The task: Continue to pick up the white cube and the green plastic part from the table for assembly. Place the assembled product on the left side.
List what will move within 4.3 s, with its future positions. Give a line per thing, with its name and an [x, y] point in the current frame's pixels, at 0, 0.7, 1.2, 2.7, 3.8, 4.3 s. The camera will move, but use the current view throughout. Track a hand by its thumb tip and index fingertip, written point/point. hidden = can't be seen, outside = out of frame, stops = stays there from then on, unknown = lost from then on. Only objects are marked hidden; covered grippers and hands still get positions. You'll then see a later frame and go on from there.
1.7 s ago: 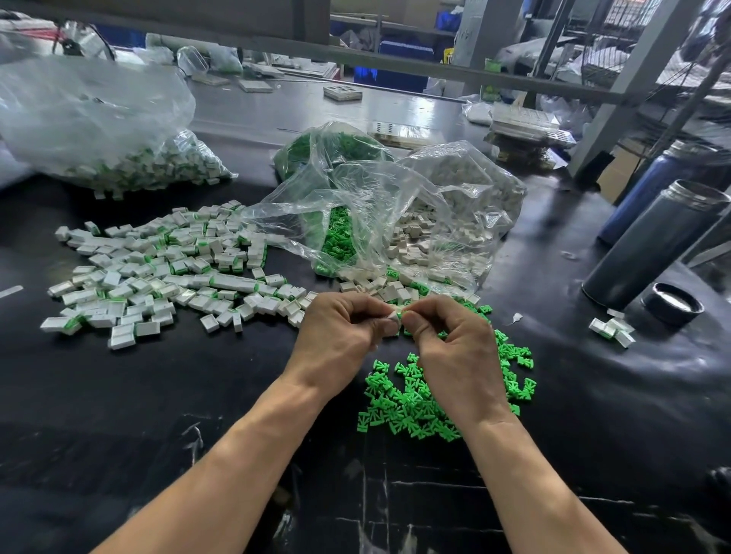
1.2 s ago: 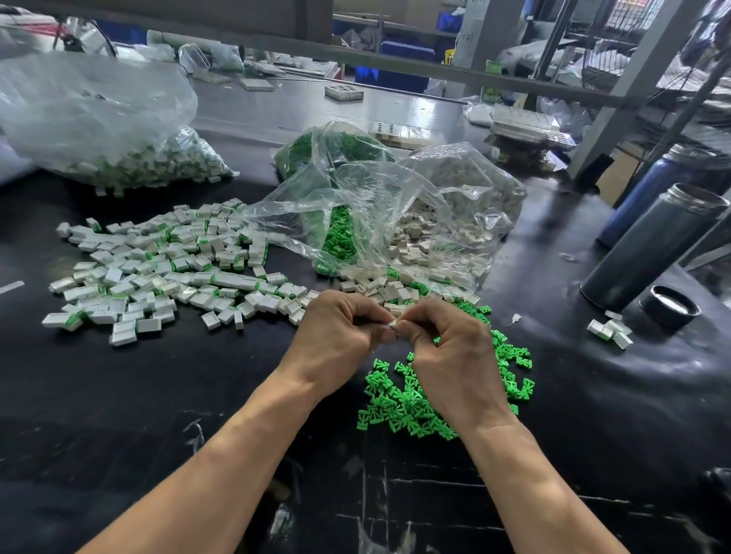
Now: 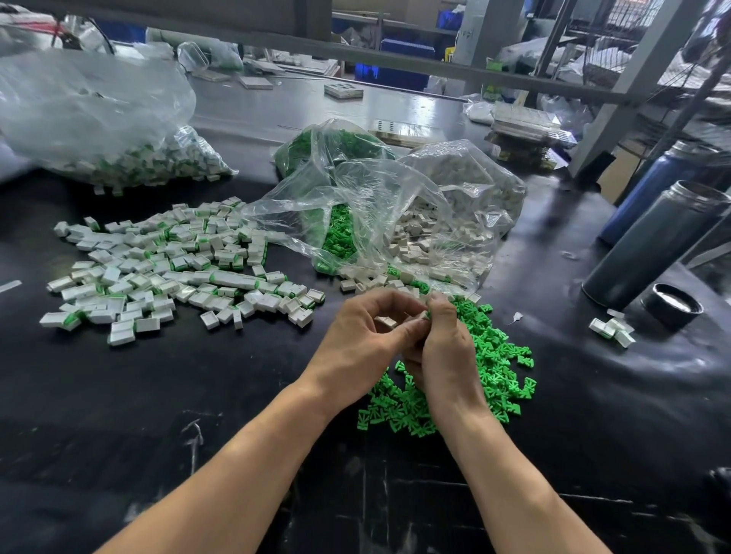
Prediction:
white cube with green insert: [423, 316] [421, 316] [425, 314] [285, 313] stops
left hand: [426, 323]/[423, 317] [427, 321]/[424, 321] [427, 323]/[421, 318] [400, 322]/[393, 306] [404, 329]/[407, 312] [402, 332]/[399, 317]
right hand: [433, 289]/[386, 308] [440, 296]/[392, 307] [443, 291]/[394, 316] [406, 341]/[418, 348] [414, 310]/[413, 299] [410, 310]/[407, 301]

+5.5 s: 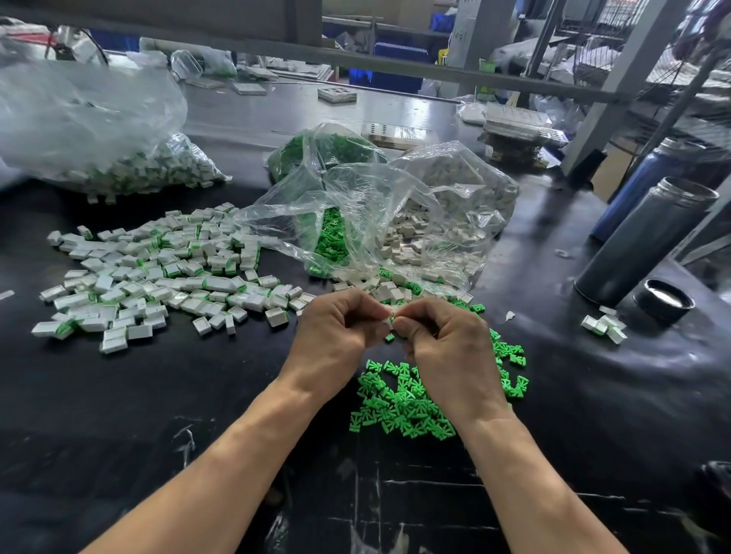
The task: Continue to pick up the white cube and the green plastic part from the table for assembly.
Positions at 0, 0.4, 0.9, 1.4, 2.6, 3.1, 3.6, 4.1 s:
white cube: [388, 319] [388, 323] [387, 316] [409, 324] [411, 320] [413, 317] [386, 309] [387, 312]
green plastic part: [393, 318] [393, 322] [394, 310] [416, 318] [414, 315] [416, 312] [389, 305] hidden
left hand: [381, 332]/[390, 320] [378, 336]/[390, 327] [382, 322]/[388, 312] [409, 328]/[409, 322] [416, 323]/[411, 320] [417, 322]/[412, 319] [393, 312]/[390, 311] [397, 319]/[394, 309]
right hand: [395, 322]/[393, 322] [398, 328]/[392, 329] [406, 300]/[395, 315] [427, 282]/[382, 338] [429, 298]/[391, 333] [427, 295]/[381, 318] [396, 297]/[393, 309] [397, 304]/[392, 312]

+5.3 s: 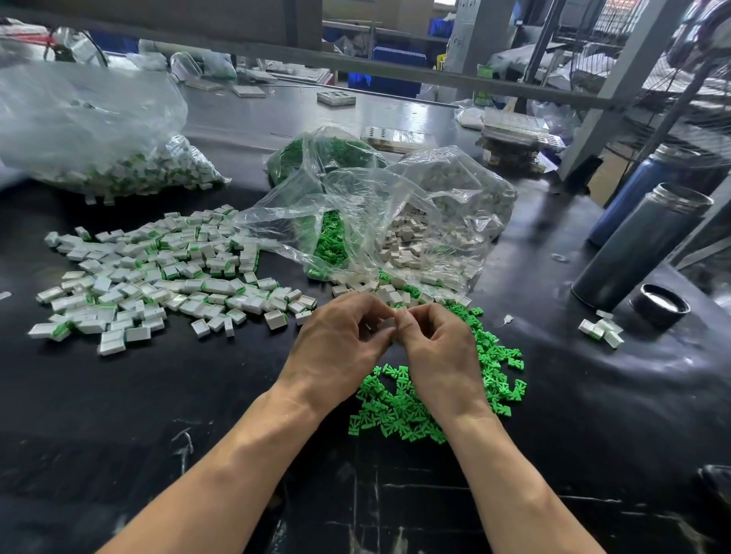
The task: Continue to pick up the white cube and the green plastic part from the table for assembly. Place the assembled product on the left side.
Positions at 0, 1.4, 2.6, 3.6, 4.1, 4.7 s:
white cube: hidden hidden [360, 327] [381, 312] [386, 314] [379, 322]
green plastic part: hidden hidden hidden [391, 305] [392, 308] [384, 319]
left hand: [397, 328]/[394, 320] [300, 309]/[314, 281] [364, 330]/[368, 315] [396, 326]/[385, 317] [389, 323]/[391, 322] [382, 326]/[382, 324]
right hand: [398, 308]/[395, 322] [409, 315]/[408, 325] [393, 342]/[393, 339] [394, 307]/[394, 304] [396, 306]/[398, 307] [391, 316]/[390, 318]

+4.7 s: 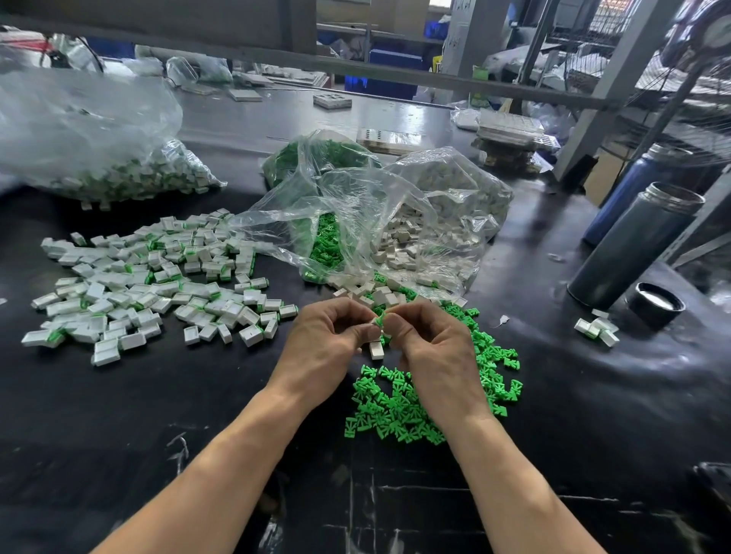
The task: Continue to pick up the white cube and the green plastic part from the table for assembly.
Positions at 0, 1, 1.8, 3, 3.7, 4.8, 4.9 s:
white cube: [375, 324] [377, 327] [376, 336] [407, 319] [404, 319] [384, 315] [381, 315]
green plastic part: [379, 321] [381, 322] [379, 332] [411, 315] [408, 315] [389, 311] [386, 310]
left hand: [377, 328]/[377, 327] [370, 331]/[374, 326] [371, 347]/[379, 336] [410, 324]/[412, 323] [405, 325]/[406, 324] [388, 317]/[386, 314] [387, 318]/[385, 316]
right hand: [386, 318]/[385, 320] [382, 332]/[385, 333] [384, 343]/[381, 350] [423, 291]/[373, 332] [419, 295]/[372, 339] [408, 293]/[400, 312] [393, 303]/[390, 309]

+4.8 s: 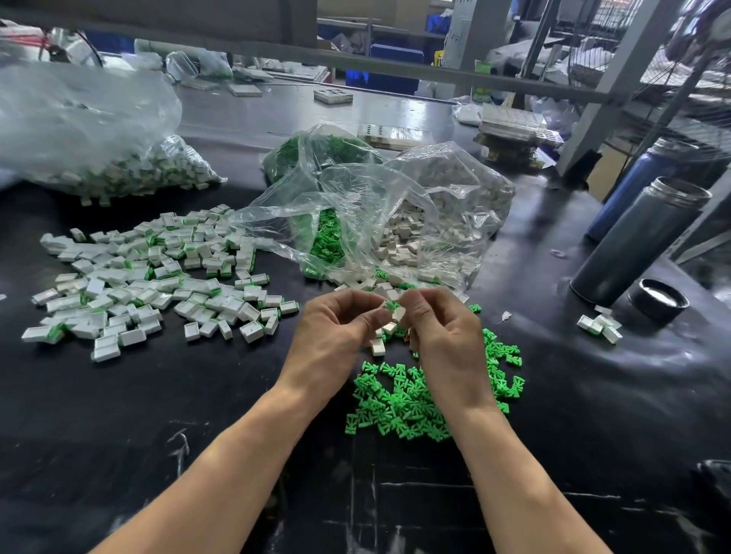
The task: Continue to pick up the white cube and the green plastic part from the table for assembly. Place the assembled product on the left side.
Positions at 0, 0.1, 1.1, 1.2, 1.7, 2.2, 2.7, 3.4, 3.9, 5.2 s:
white cube: hidden hidden hidden hidden hidden hidden [364, 326] [375, 300] [381, 306] [385, 312]
green plastic part: hidden hidden hidden hidden hidden hidden [413, 309] [392, 308] [395, 303] [392, 309]
left hand: [390, 313]/[388, 310] [389, 314]/[386, 311] [285, 311]/[299, 297] [290, 312]/[307, 292] [375, 332]/[377, 314] [376, 333]/[378, 315] [373, 332]/[383, 311] [376, 302]/[380, 287] [384, 305]/[387, 297] [386, 313]/[387, 305]
right hand: [409, 289]/[401, 307] [394, 299]/[391, 305] [411, 306]/[406, 307] [407, 310]/[403, 313] [391, 334]/[386, 324] [382, 326]/[383, 319] [415, 310]/[417, 316] [392, 311]/[394, 309] [397, 307]/[396, 301] [399, 299]/[397, 306]

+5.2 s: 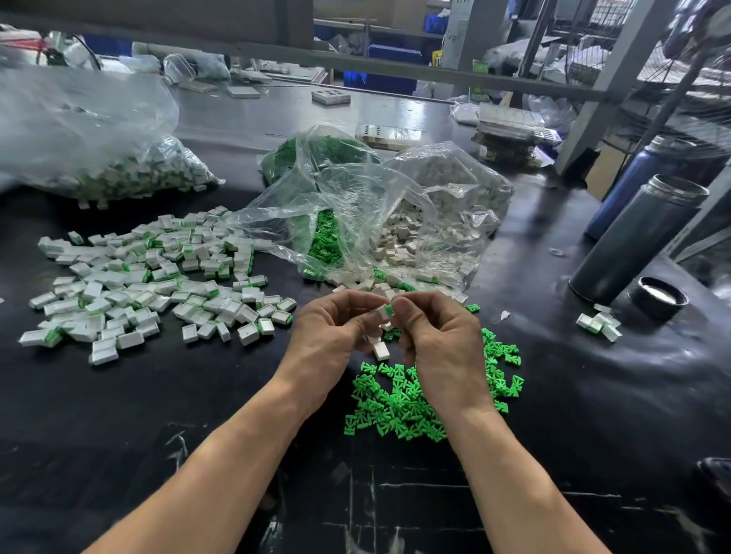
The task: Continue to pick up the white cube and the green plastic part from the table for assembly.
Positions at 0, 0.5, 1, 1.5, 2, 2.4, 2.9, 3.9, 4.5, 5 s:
white cube: [383, 313] [385, 319] [382, 318] [379, 320] [397, 316] [401, 319] [403, 320] hidden [388, 310] [379, 314]
green plastic part: [389, 310] [388, 311] [387, 313] [394, 313] [402, 312] [404, 314] hidden hidden [393, 305] hidden
left hand: [383, 314]/[385, 305] [393, 316]/[393, 311] [374, 332]/[386, 320] [380, 327]/[385, 318] [394, 317]/[395, 314] [399, 321]/[402, 318] [405, 324]/[406, 322] [403, 321]/[405, 321] [392, 310]/[388, 306] [387, 321]/[388, 308]
right hand: [397, 299]/[395, 306] [393, 303]/[392, 310] [387, 316]/[389, 326] [385, 315]/[381, 329] [414, 282]/[370, 339] [412, 285]/[368, 333] [419, 288]/[384, 340] [417, 292]/[385, 345] [423, 281]/[389, 318] [390, 302]/[386, 311]

